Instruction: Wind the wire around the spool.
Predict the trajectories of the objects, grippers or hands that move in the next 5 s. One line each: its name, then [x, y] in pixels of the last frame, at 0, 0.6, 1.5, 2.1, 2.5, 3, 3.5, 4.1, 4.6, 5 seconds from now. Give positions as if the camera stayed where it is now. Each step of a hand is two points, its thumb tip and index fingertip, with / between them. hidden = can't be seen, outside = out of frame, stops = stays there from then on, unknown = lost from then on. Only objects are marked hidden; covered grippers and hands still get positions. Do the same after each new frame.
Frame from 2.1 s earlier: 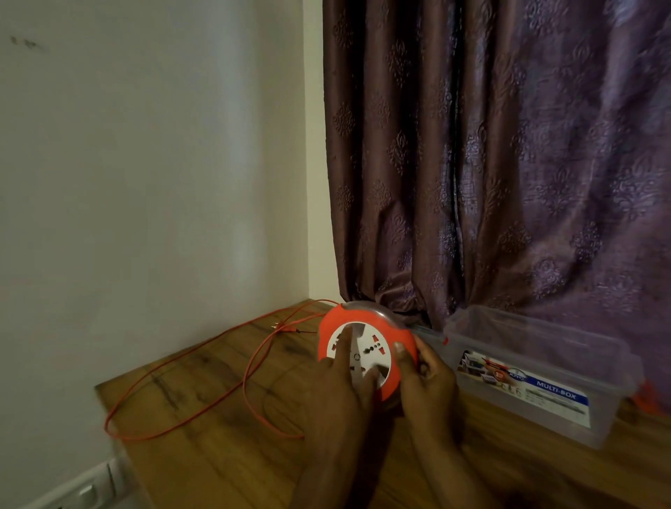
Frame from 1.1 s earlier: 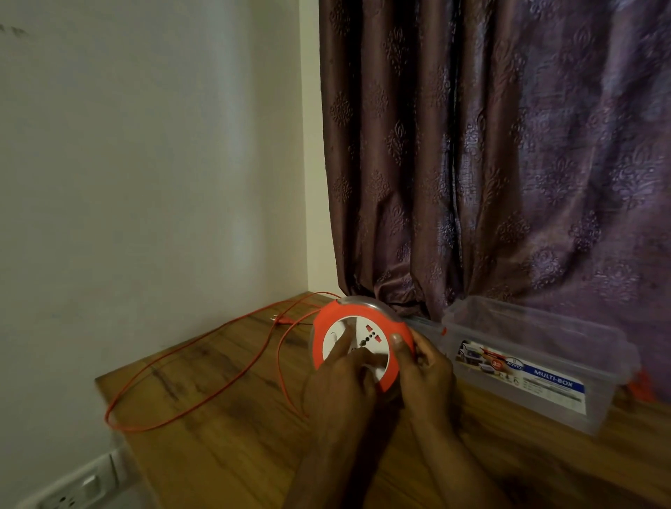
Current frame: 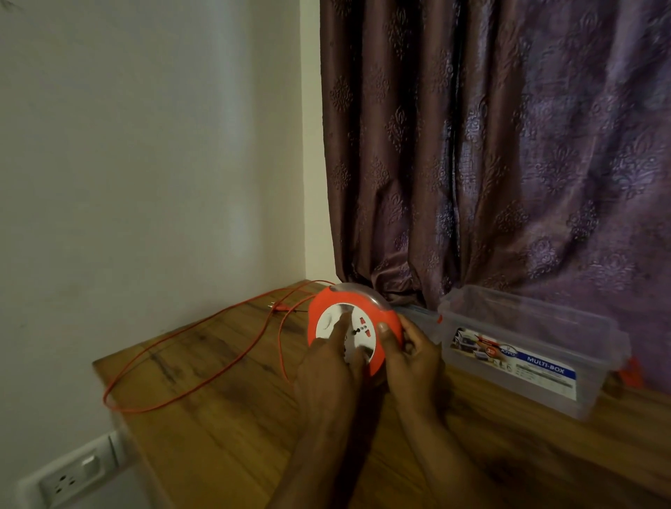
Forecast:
left hand: [363, 340]/[343, 307] [358, 354]/[378, 350] [372, 338]/[345, 304] [356, 349]/[351, 309] [367, 359]/[377, 343] [376, 341]/[340, 304] [368, 341]/[338, 307] [373, 359]/[376, 343] [376, 339]/[344, 303] [368, 357]/[357, 315]

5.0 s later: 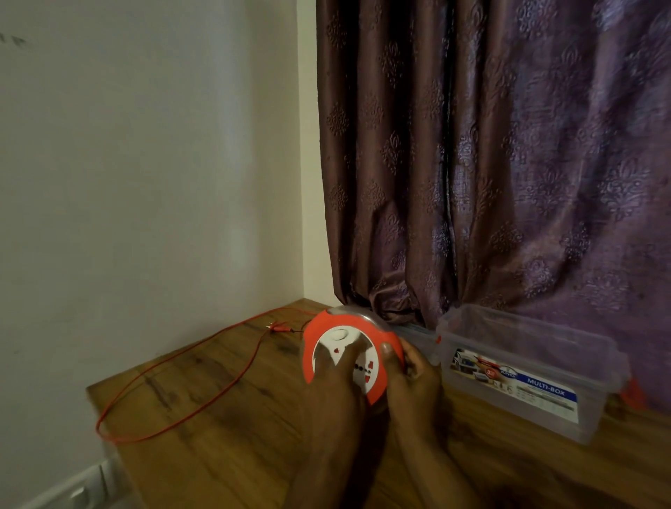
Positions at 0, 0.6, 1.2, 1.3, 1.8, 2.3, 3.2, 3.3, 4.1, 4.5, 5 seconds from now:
orange and white extension cord reel: [352, 355] [350, 361] [358, 355] [356, 356] [351, 356] [348, 358] [371, 340] [367, 340] [372, 335] [380, 339] [383, 337]
left hand: [367, 380]/[356, 337] [374, 388]/[375, 374] [369, 363]/[341, 324] [372, 362]/[341, 324] [364, 372]/[351, 333] [357, 372]/[372, 362] [386, 354]/[360, 312] [382, 350]/[354, 308] [387, 351]/[361, 309] [386, 370]/[399, 325] [378, 338]/[352, 305]
right hand: [385, 343]/[392, 331] [385, 346]/[391, 334] [392, 345]/[397, 332] [388, 344]/[395, 331] [384, 347]/[390, 332] [384, 344]/[390, 334] [408, 329]/[417, 318] [400, 330]/[411, 315] [400, 324]/[411, 324] [418, 323]/[416, 325] [422, 319]/[424, 322]

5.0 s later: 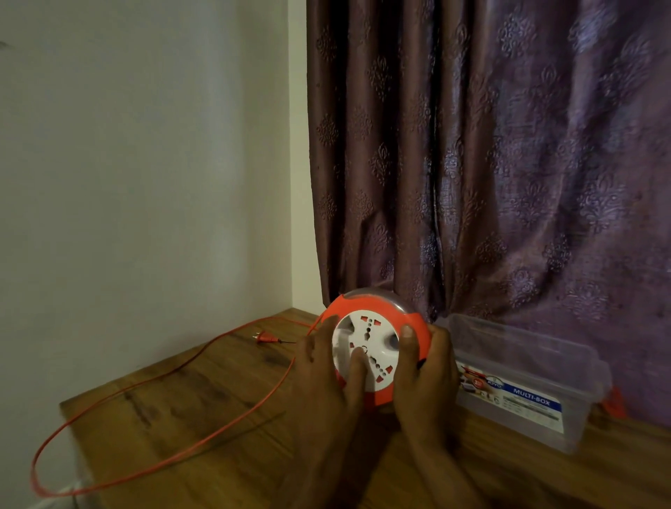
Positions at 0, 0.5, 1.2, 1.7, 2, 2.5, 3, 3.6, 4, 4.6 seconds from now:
orange and white extension cord reel: [371, 347] [360, 344] [372, 349] [378, 345] [366, 349] [365, 355] [368, 362] [371, 353] [374, 354] [366, 365]
left hand: [366, 349]/[339, 315] [369, 355]/[340, 325] [373, 372]/[394, 343] [381, 358]/[354, 322] [371, 353]/[345, 327] [375, 357]/[346, 331] [370, 379]/[390, 365] [385, 364]/[354, 321] [386, 370]/[377, 330] [383, 390]/[383, 389]
right hand: [410, 330]/[412, 332] [377, 341]/[392, 337] [413, 332]/[411, 332] [412, 328]/[417, 329] [388, 336]/[398, 333] [387, 337]/[396, 332] [397, 338]/[401, 336] [399, 335]/[408, 331] [405, 332]/[409, 334] [397, 337]/[399, 339]

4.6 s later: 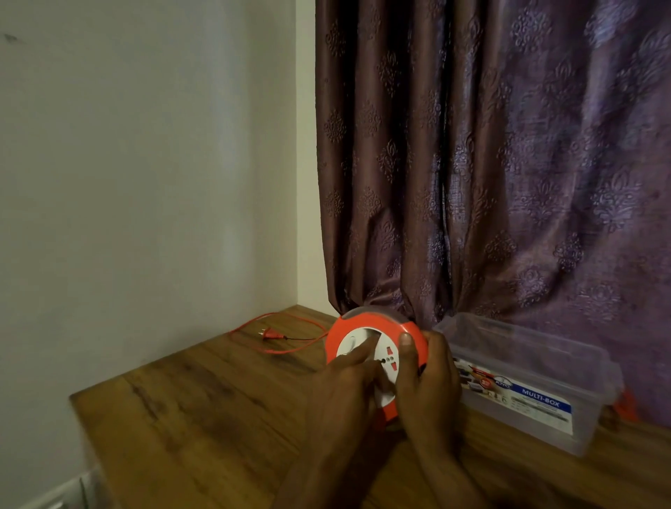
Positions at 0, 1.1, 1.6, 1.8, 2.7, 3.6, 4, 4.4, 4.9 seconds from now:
orange and white extension cord reel: [374, 363] [386, 352] [379, 354] [378, 356] [390, 353] [384, 360] [386, 362] [385, 361] [377, 364]
left hand: [392, 388]/[391, 387] [392, 375]/[382, 329] [394, 378]/[405, 357] [403, 385]/[402, 375] [401, 374]/[385, 328] [373, 350]/[363, 332] [390, 362]/[354, 319] [393, 377]/[369, 338] [399, 395]/[398, 352]
right hand: [406, 336]/[407, 337] [415, 332]/[419, 331] [413, 329]/[413, 331] [409, 331]/[410, 332] [418, 329]/[421, 330] [420, 330]/[416, 336] [417, 331]/[416, 337] [417, 334]/[415, 338] [413, 337]/[408, 339]

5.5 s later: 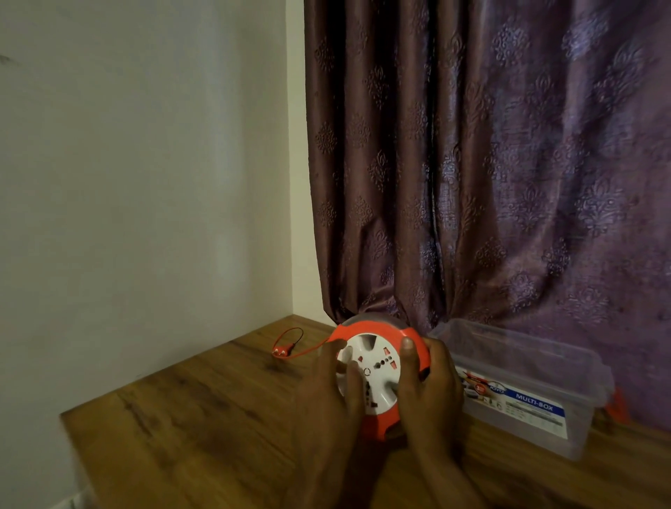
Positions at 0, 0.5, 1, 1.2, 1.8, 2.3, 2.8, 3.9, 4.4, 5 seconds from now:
left hand: [360, 359]/[342, 344] [394, 381]/[362, 332] [393, 406]/[396, 361] [398, 416]/[393, 394] [400, 386]/[374, 336] [392, 401]/[392, 355] [382, 390]/[393, 389] [389, 396]/[400, 371] [354, 369]/[351, 351] [388, 387]/[373, 345]

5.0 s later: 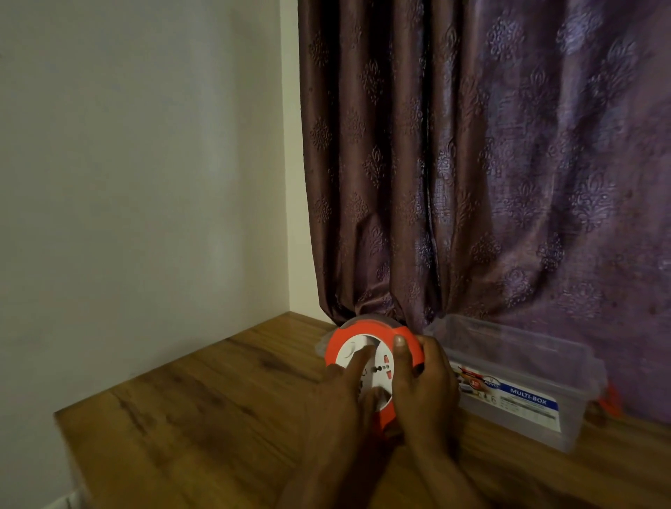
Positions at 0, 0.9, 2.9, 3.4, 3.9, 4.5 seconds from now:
orange and white extension cord reel: [372, 372] [365, 376] [351, 382] [360, 383] [364, 370] [355, 360]
left hand: [382, 383]/[368, 342] [376, 389]/[388, 375] [281, 348]/[291, 343] [304, 344]/[315, 349] [309, 349]/[304, 344] [382, 380]/[348, 333]
right hand: [401, 340]/[400, 346] [398, 341]/[396, 343] [393, 345]/[385, 334] [400, 345]/[387, 343] [410, 341]/[398, 339] [393, 340]/[389, 338]

